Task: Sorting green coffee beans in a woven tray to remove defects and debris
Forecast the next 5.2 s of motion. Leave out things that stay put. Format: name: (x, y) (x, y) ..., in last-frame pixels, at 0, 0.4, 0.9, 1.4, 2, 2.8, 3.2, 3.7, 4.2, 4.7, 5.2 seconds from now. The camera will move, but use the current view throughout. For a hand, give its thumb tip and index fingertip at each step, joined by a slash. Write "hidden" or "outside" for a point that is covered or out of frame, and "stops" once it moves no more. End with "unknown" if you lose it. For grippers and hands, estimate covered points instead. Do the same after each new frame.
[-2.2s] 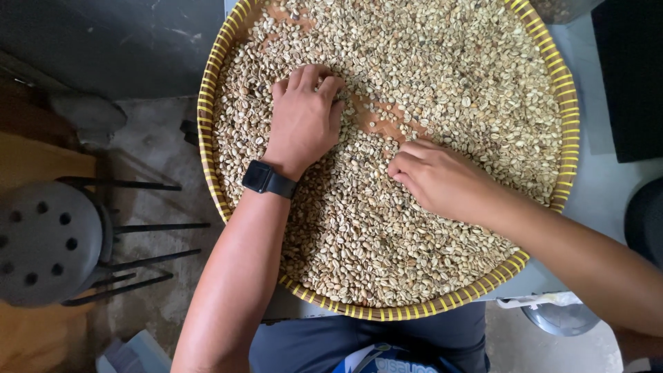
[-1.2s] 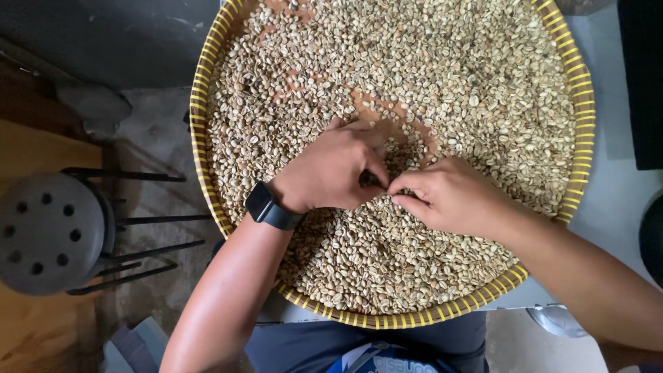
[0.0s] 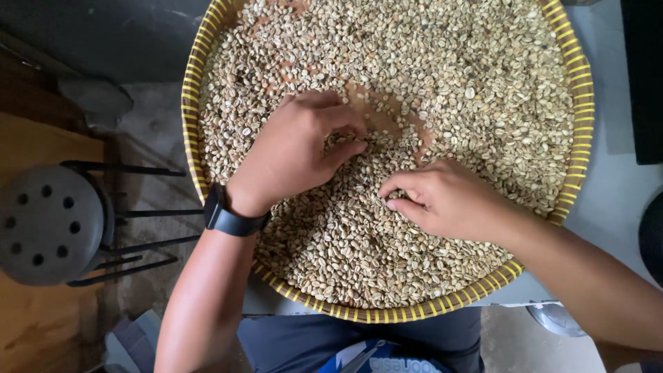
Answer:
small handful of defective beans: hidden hidden (444, 173) hidden hidden (424, 203) (438, 176) (450, 174) (463, 172) (454, 186) (456, 179)
left hand: (361, 143)/(360, 137) (360, 188)/(355, 188) (376, 221)/(369, 223) (377, 209)/(376, 207) (318, 184)/(323, 165) (363, 227)/(358, 223) (335, 215)/(342, 211) (416, 194)/(405, 191) (318, 236)/(296, 217) (383, 271)/(337, 228) (441, 237)/(428, 247)
right hand: (393, 205)/(382, 201) (388, 206)/(386, 205) (450, 166)/(442, 176) (424, 158)/(418, 185) (400, 210)/(387, 207) (406, 200)/(393, 204) (434, 164)/(422, 172) (420, 188)/(403, 187) (451, 160)/(445, 161) (438, 174)/(423, 179) (438, 166)/(426, 171)

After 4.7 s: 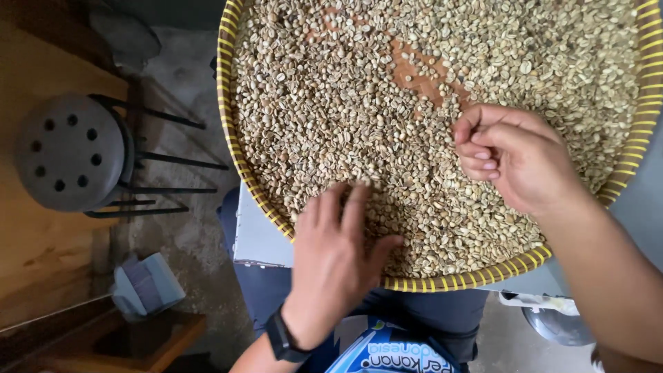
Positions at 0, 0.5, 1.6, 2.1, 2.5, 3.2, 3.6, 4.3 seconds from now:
pile of green coffee beans: (435, 98) (436, 95) (418, 100) (418, 100) (418, 100) (418, 100) (425, 98) (429, 92)
small handful of defective beans: (495, 157) (499, 150) hidden hidden hidden hidden (495, 137) (513, 117)
left hand: (403, 234)/(364, 184) (469, 210)/(452, 219) (355, 79)/(356, 56) (386, 186)/(392, 186) (380, 186)/(371, 195) (430, 165)/(422, 157) (374, 91)/(322, 18) (426, 171)/(429, 142)
right hand: (478, 143)/(463, 145) (481, 135)/(467, 137) (416, 199)/(410, 197) (459, 169)/(455, 180) (469, 159)/(459, 172) (435, 177)/(428, 173) (500, 121)/(487, 134) (520, 86)/(507, 112)

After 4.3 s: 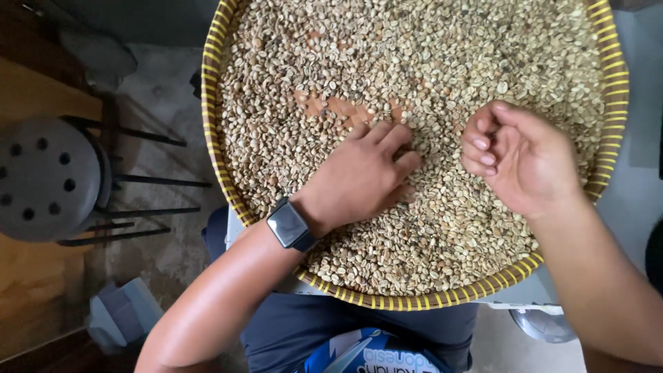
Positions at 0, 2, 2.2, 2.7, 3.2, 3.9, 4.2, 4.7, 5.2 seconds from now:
left hand: (414, 191)/(415, 162) (366, 130)/(367, 97) (364, 130)/(365, 96) (351, 117)/(357, 81) (339, 108)/(342, 82) (344, 114)/(342, 107) (345, 117)/(341, 117) (347, 111)/(346, 105) (351, 112)/(350, 101)
right hand: (499, 111)/(488, 134) outside (505, 43)/(499, 19) (368, 178)/(378, 120) (352, 176)/(364, 154) (428, 85)/(423, 70) (419, 95)/(418, 94) (422, 101)/(416, 80) (402, 106)/(399, 91)

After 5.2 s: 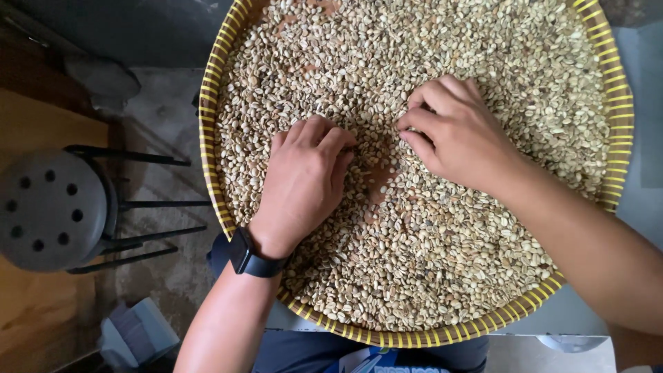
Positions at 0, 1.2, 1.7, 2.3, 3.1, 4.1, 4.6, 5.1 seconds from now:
left hand: (351, 153)/(350, 140) (290, 59)/(294, 47) (377, 150)/(378, 167) (401, 170)/(390, 173) (405, 169)/(395, 169) (400, 172)/(393, 176) (391, 168)/(398, 171) (431, 142)/(432, 126)
right hand: (403, 139)/(400, 124) (406, 164)/(397, 162) (408, 166)/(406, 159) (449, 113)/(432, 110) (469, 60)/(422, 92) (460, 69)/(421, 98) (452, 76)/(420, 101) (437, 104)/(412, 131)

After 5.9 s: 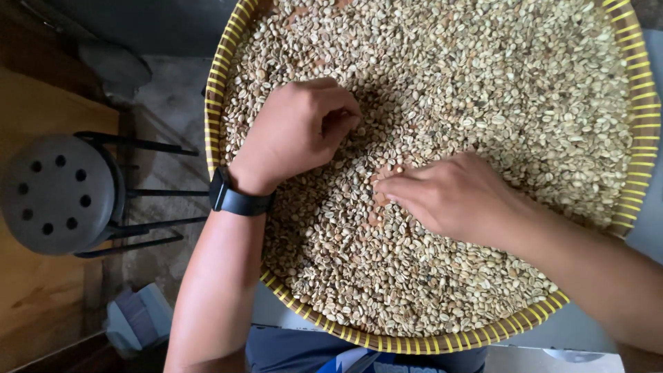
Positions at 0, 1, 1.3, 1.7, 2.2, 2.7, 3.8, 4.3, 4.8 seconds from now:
left hand: (349, 117)/(354, 122) (346, 114)/(347, 120) (355, 145)/(358, 168) (370, 192)/(374, 195) (375, 172)/(369, 185) (394, 132)/(396, 137) (398, 169)/(412, 186) (411, 231)/(420, 233) (463, 203)/(459, 207)
right hand: (392, 187)/(379, 196) (401, 173)/(377, 194) (399, 185)/(381, 190) (403, 194)/(401, 185) (474, 137)/(474, 148) (421, 145)/(406, 150) (539, 110)/(524, 124) (534, 173)/(536, 205) (509, 198)/(483, 201)

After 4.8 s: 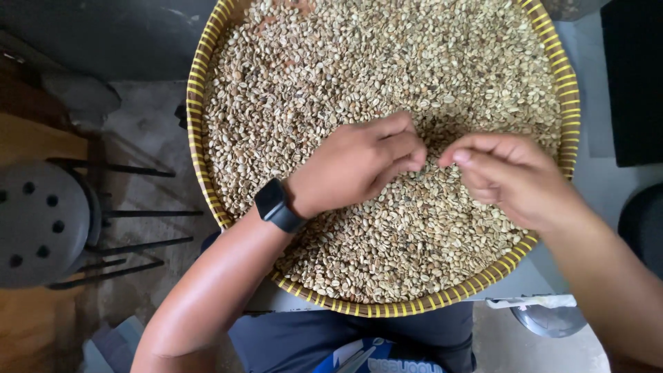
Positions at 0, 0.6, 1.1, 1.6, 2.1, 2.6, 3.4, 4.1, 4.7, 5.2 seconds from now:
left hand: (421, 162)/(418, 167) (449, 210)/(462, 203) (419, 183)/(417, 176) (416, 190)/(422, 200) (409, 192)/(411, 189) (408, 193)/(412, 189) (450, 170)/(446, 161) (423, 195)/(428, 188) (422, 171)/(416, 179) (425, 174)/(419, 179)
right hand: (461, 158)/(441, 165) (467, 203)/(454, 183) (486, 183)/(469, 177) (493, 179)/(502, 179) (438, 206)/(426, 202) (444, 202)/(432, 196) (450, 169)/(443, 170) (508, 164)/(498, 170) (449, 193)/(440, 183) (465, 183)/(454, 175)

